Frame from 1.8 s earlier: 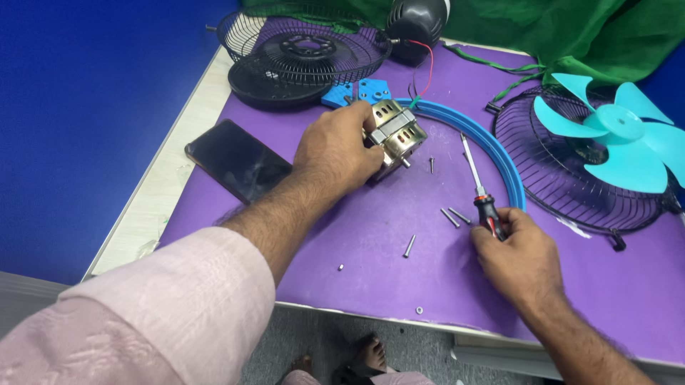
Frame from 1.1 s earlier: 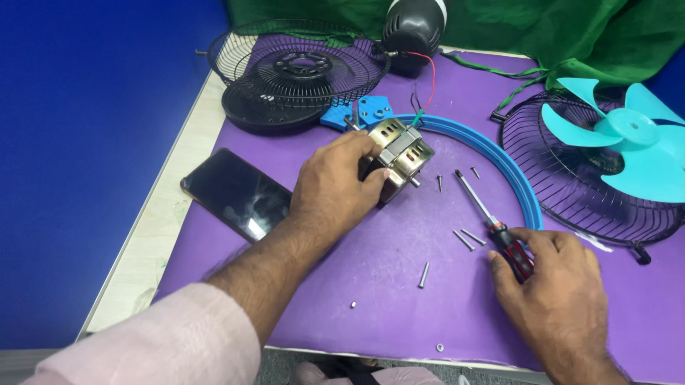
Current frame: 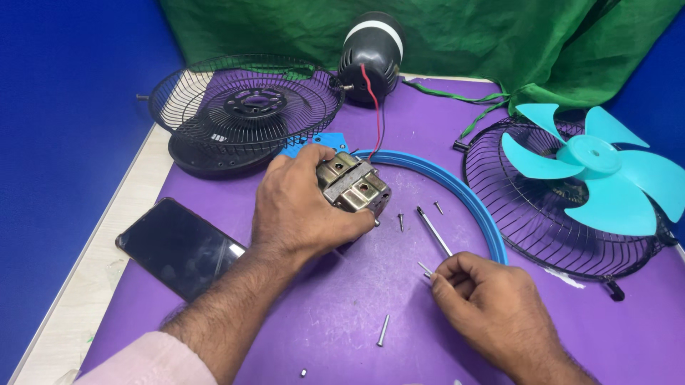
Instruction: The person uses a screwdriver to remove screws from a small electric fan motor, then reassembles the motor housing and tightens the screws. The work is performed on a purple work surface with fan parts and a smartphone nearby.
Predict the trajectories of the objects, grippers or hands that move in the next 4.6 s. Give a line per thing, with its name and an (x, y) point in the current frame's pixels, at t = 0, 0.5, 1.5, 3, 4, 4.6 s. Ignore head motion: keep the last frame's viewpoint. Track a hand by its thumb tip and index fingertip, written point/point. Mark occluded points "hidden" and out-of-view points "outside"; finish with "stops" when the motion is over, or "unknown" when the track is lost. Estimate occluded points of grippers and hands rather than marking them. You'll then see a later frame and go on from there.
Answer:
metal fan motor: (351, 187) (373, 195) (390, 190) (387, 196) (380, 205) (370, 188)
long silver bolt: (427, 268) (406, 229) (407, 195) (407, 184) hidden hidden
long silver bolt: (429, 278) (429, 278) (429, 278) (429, 278) (429, 278) (403, 272)
left hand: (363, 217)/(328, 160) (391, 225)/(356, 164) (413, 224)/(383, 146) (410, 236)/(385, 177) (396, 245)/(371, 183) (389, 223)/(360, 170)
right hand: (436, 286)/(442, 284) (414, 242)/(418, 248) (415, 203)/(425, 209) (426, 192)/(426, 182) (457, 270)/(458, 263) (408, 282)/(414, 275)

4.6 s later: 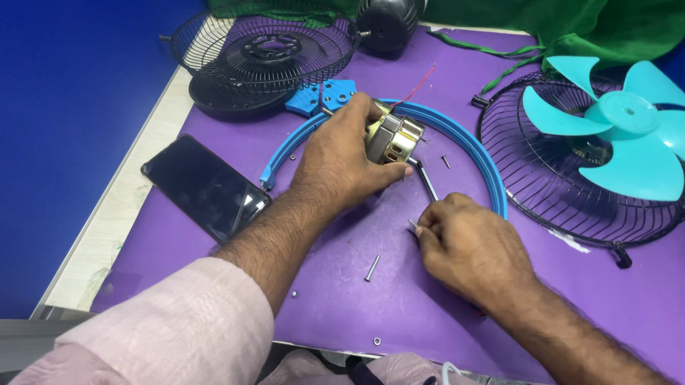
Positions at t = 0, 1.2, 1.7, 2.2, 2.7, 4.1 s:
metal fan motor: (391, 138) (394, 154) (389, 151) (386, 161) (389, 160) (393, 161)
small metal nut: (292, 157) (292, 157) (292, 157) (312, 133) (333, 108) (394, 138)
left hand: (407, 175)/(380, 120) (409, 193)/(383, 137) (405, 189)/(366, 124) (292, 178)/(298, 161) (325, 112)/(323, 111) (384, 148)/(383, 137)
right hand: (421, 235)/(425, 229) (423, 154)/(430, 147) (414, 147)/(426, 140) (414, 152)/(424, 153) stops

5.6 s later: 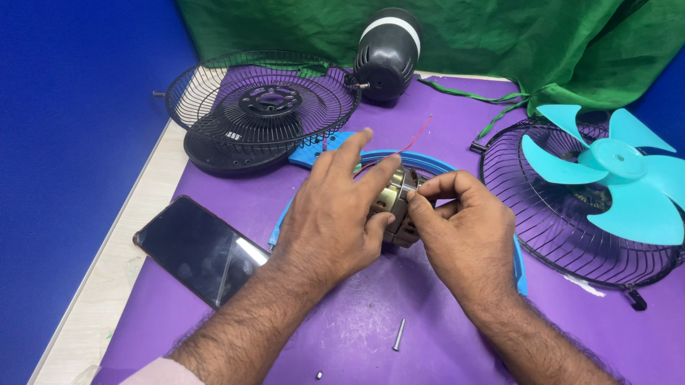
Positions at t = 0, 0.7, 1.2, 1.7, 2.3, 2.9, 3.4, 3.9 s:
screwdriver with red and black handle: (462, 319) (462, 319) (462, 319) (462, 319) (462, 319) (462, 319) (462, 319) (473, 286)
left hand: (384, 222)/(389, 165) (385, 220)/(393, 168) (387, 217)/(395, 180) (390, 214)/(394, 197) (390, 217)/(400, 176) (392, 224)/(395, 206) (396, 224)/(397, 180) (396, 222)/(392, 189)
right hand: (415, 199)/(425, 198) (415, 197)/(425, 195) (415, 198)/(427, 196) (415, 198)/(427, 196) (417, 198)/(427, 196) (416, 202)/(425, 200) (429, 213)/(439, 206) (454, 269)/(468, 261)

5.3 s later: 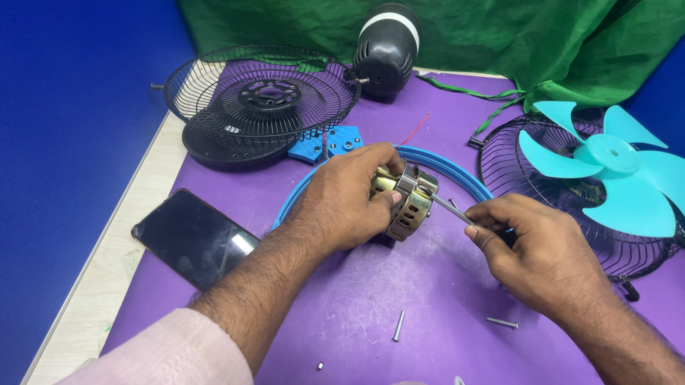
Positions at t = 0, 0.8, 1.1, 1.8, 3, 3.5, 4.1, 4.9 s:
screwdriver with red and black handle: (501, 237) (500, 236) (500, 235) (500, 234) (504, 227) (502, 232) (483, 246) (482, 237)
right hand: (464, 231)/(471, 222) (459, 229)/(466, 213) (462, 232)/(468, 213) (462, 230)/(471, 216) (478, 223)/(473, 219) (462, 232)/(470, 227) (461, 222)/(456, 236) (443, 220)/(453, 223)

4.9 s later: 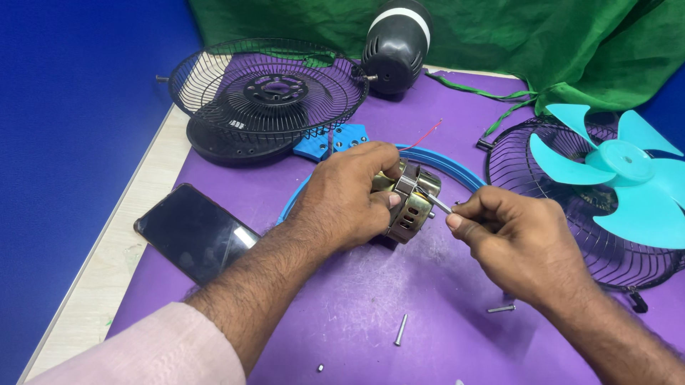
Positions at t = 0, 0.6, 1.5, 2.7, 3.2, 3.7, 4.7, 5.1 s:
metal fan motor: (406, 201) (403, 209) (400, 205) (394, 209) stops
screwdriver with red and black handle: (487, 237) (490, 268) (476, 259) (464, 278) (463, 281) (463, 284) (461, 301) (498, 307)
long silver bolt: (411, 184) (408, 195) (399, 203) (386, 218) (384, 219) (383, 218) (377, 229) (380, 229)
left hand: (395, 199)/(391, 180) (394, 209)/(392, 192) (380, 215)/(386, 193) (370, 225)/(364, 215) (368, 229)/(361, 218) (371, 226)/(363, 215) (368, 240)/(361, 226) (370, 240)/(364, 213)
right hand: (448, 220)/(458, 222) (448, 232)/(452, 242) (432, 237)/(436, 242) (420, 245)/(415, 262) (416, 246)/(415, 267) (417, 243)/(416, 266) (425, 265)/(425, 286) (472, 260)/(464, 264)

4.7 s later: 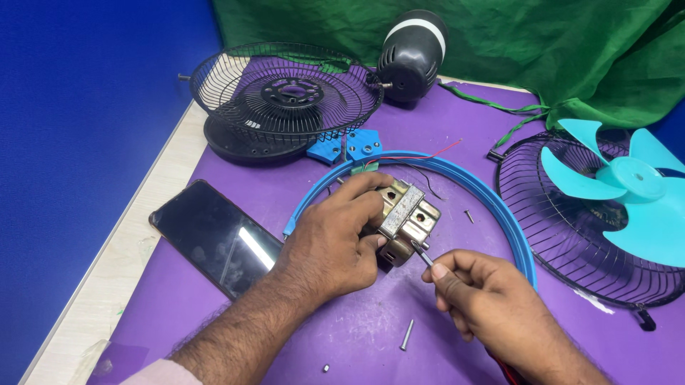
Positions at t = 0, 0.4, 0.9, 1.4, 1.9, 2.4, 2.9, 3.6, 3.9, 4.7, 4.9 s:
metal fan motor: (400, 219) (403, 220) (410, 215) (425, 201) (433, 194) (435, 190) (443, 178) (438, 163) stops
screwdriver with red and black handle: (469, 311) (506, 319) (494, 315) (497, 316) (487, 308) (483, 303) (480, 290) (489, 289) (560, 301) (561, 344) (558, 346)
long silver bolt: (387, 234) (390, 234) (401, 223) hidden hidden hidden hidden hidden hidden hidden hidden
left hand: (377, 245)/(371, 230) (379, 245)/(375, 218) (393, 231)/(390, 192) (424, 210)/(422, 153) (435, 228)/(425, 139) (425, 228)/(429, 131) (439, 214)/(427, 124) (444, 195)/(421, 115) (442, 190)/(417, 113) (439, 201)/(419, 115) (430, 204)/(417, 123)
right hand: (433, 272)/(432, 294) (481, 269)/(472, 273) (465, 267)/(455, 274) (465, 264)/(460, 279) (459, 252)/(449, 265) (440, 245)/(443, 256) (441, 251)/(454, 251) (443, 242)/(450, 249) (500, 274)/(504, 270) (500, 315)/(506, 308) (509, 322)/(505, 310)

